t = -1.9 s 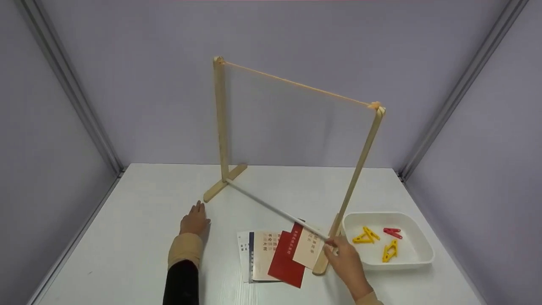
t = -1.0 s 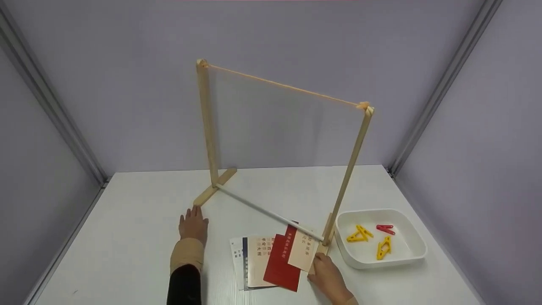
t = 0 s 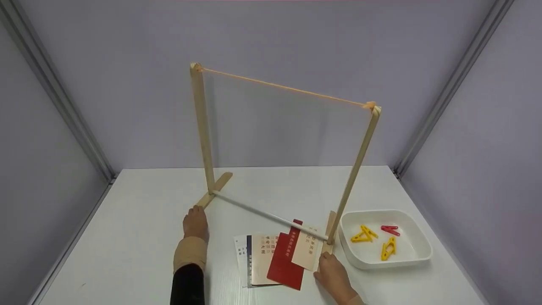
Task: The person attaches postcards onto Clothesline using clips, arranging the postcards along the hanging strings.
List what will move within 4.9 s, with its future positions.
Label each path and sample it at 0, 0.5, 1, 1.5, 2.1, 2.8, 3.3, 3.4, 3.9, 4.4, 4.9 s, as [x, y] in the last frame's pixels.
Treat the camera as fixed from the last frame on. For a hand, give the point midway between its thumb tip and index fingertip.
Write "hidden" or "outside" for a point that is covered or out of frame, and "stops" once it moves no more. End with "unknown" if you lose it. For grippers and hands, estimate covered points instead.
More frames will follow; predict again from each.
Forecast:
wooden clothesline rack: [270, 216] [267, 217] [267, 219] [266, 223] [264, 226] [264, 230] [263, 232] stops
left hand: [199, 218] [195, 217] [193, 223] [190, 232] [189, 241] [186, 249] [186, 255] [186, 256] [185, 258] [221, 255] [338, 240]
right hand: [318, 268] [322, 263] [325, 261] [328, 261] [330, 258] [331, 256] [331, 256] [331, 256] [332, 259] [338, 251] [435, 247]

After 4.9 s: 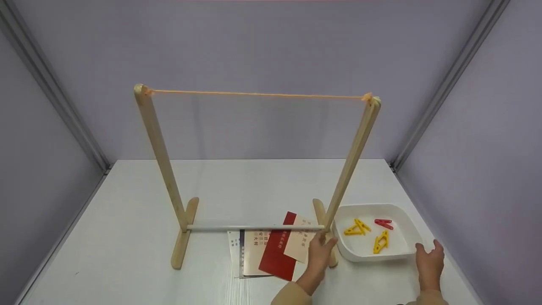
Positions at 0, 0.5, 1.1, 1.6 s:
left hand: [329, 233] [341, 239] stops
right hand: [427, 241] [420, 244] [415, 231] [353, 217]

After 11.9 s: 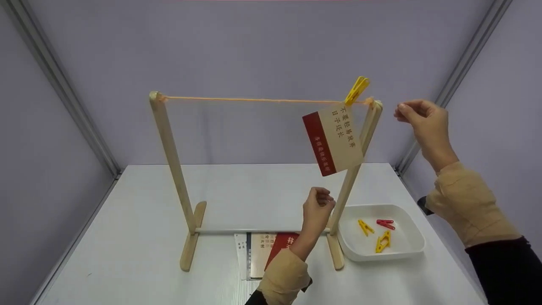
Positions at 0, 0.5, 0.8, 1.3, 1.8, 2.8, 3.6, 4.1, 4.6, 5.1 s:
yellow clothespin: [366, 227] [366, 227] [366, 227] [366, 227] [366, 227] [365, 226] hidden hidden hidden [361, 210]

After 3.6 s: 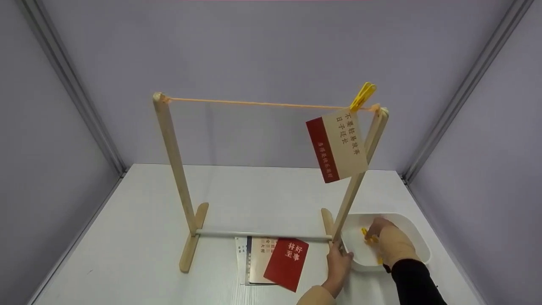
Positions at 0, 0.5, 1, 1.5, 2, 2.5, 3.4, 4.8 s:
red postcard: [286, 263] [286, 263] [286, 263] [286, 263] [286, 263] [286, 263] [291, 255] [286, 247]
yellow clothespin: hidden hidden hidden [364, 219] [370, 236] stops
left hand: [346, 246] [347, 246] [347, 246] [347, 246] [347, 246] [346, 248] [292, 265] [275, 257]

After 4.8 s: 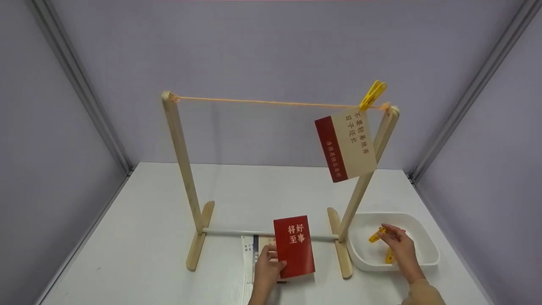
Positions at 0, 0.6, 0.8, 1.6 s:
red postcard: [294, 247] [292, 227] [294, 225] [293, 214]
yellow clothespin: [377, 235] [413, 183] [421, 156] [410, 63]
left hand: [282, 257] [281, 239] [282, 237] [283, 227]
right hand: [381, 226] [416, 178] [424, 151] [412, 59]

